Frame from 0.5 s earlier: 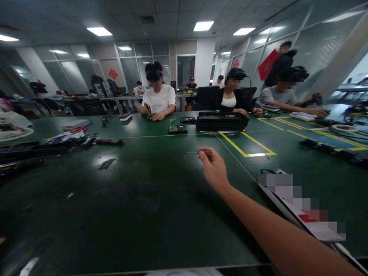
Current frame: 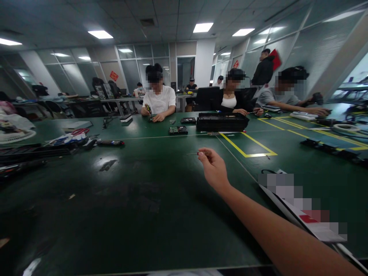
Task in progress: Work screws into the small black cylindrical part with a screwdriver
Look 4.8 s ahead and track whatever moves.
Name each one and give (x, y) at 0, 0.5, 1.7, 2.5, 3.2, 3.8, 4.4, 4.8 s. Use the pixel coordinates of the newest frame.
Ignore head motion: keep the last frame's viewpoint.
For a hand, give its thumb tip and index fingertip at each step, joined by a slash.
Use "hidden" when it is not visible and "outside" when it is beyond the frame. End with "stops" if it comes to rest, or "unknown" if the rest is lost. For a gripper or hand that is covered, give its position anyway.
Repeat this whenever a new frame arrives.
small screwdriver: (199, 153) (195, 163) (195, 163) (193, 164) (191, 165) (191, 166) (191, 166) (198, 160)
right hand: (200, 153)/(197, 151) (194, 156)/(196, 163) (197, 157)/(195, 160) (192, 159)/(194, 165) (193, 162)/(189, 156) (192, 160)/(189, 163) (193, 161)/(191, 158) (203, 153)/(200, 158)

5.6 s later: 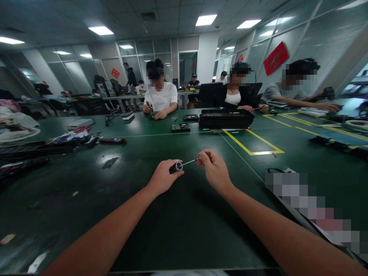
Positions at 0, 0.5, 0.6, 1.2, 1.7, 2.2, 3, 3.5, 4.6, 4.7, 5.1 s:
small screwdriver: (197, 159) (196, 163) (195, 163) (195, 164) (195, 164) (203, 158) (196, 160) (196, 161) (193, 166) stops
right hand: (201, 152)/(198, 157) (196, 153)/(203, 169) (195, 155)/(200, 168) (196, 157)/(191, 156) (196, 158)/(192, 156) (206, 149)/(205, 155) (196, 153)/(201, 164) (197, 154)/(198, 162) (194, 160)/(192, 163) (195, 161)/(191, 159) (194, 162)/(191, 158)

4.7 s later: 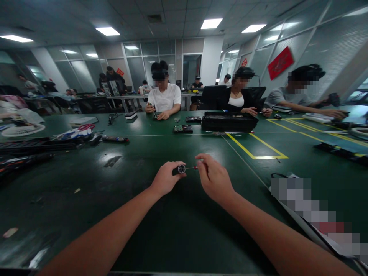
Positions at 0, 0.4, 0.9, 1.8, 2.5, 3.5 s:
small screwdriver: (196, 168) (195, 167) (205, 159) (202, 161) (197, 165) (206, 151)
small round end cap: (182, 169) (181, 169) (183, 169) (184, 169) (191, 187) (200, 191)
left hand: (184, 175)/(186, 164) (183, 174)/(185, 164) (185, 174)/(186, 165) (186, 176)/(187, 165) (186, 175)/(186, 166) (202, 197)/(203, 189)
right hand: (198, 163)/(194, 160) (197, 164)/(194, 160) (211, 150)/(207, 155) (206, 157)/(203, 159) (200, 162)/(198, 162) (208, 156)/(205, 150)

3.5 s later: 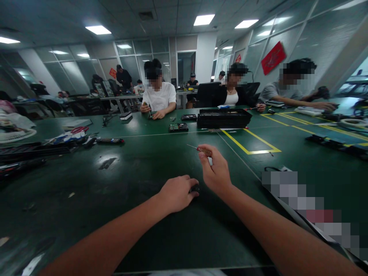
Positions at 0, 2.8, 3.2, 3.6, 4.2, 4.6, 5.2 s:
small screwdriver: (199, 149) (195, 154) (193, 154) (191, 154) (193, 163) (197, 162) (188, 162)
black cylindrical part: hidden hidden hidden (40, 171) (158, 159) (171, 170) (171, 169)
small round end cap: hidden hidden hidden hidden (159, 159) (172, 170) (174, 168)
right hand: (201, 154)/(198, 147) (197, 154)/(193, 150) (195, 155)/(192, 151) (193, 157)/(191, 151) (192, 158)/(195, 164) (199, 157)/(197, 157) (191, 161)/(190, 159)

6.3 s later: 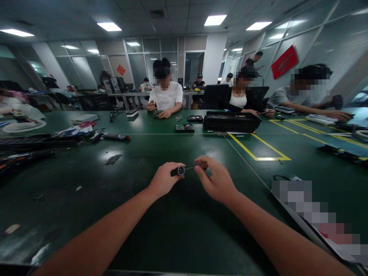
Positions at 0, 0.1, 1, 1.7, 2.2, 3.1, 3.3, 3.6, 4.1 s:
small screwdriver: (195, 167) (196, 167) (196, 171) (194, 170) (195, 170) (200, 164) (200, 165) (203, 162) (208, 151)
black cylindrical part: (178, 171) (178, 171) (177, 170) (176, 170) (176, 170) (178, 171) (177, 171) (176, 168) (186, 175)
small round end cap: (181, 170) (181, 171) (180, 172) (179, 170) (179, 171) (182, 172) (182, 171) (213, 194) (213, 194)
left hand: (183, 176)/(186, 166) (183, 176)/(186, 166) (182, 176)/(185, 166) (181, 176)/(184, 165) (181, 175)/(184, 164) (182, 175)/(185, 166) (182, 175)/(185, 166) (182, 172)/(183, 163) (199, 180)/(194, 177)
right hand: (196, 168)/(194, 161) (198, 164)/(194, 161) (197, 165)/(192, 159) (194, 172)/(191, 160) (196, 171)/(193, 164) (203, 159)/(201, 162) (204, 159)/(202, 162) (206, 157)/(204, 159) (210, 155)/(208, 149)

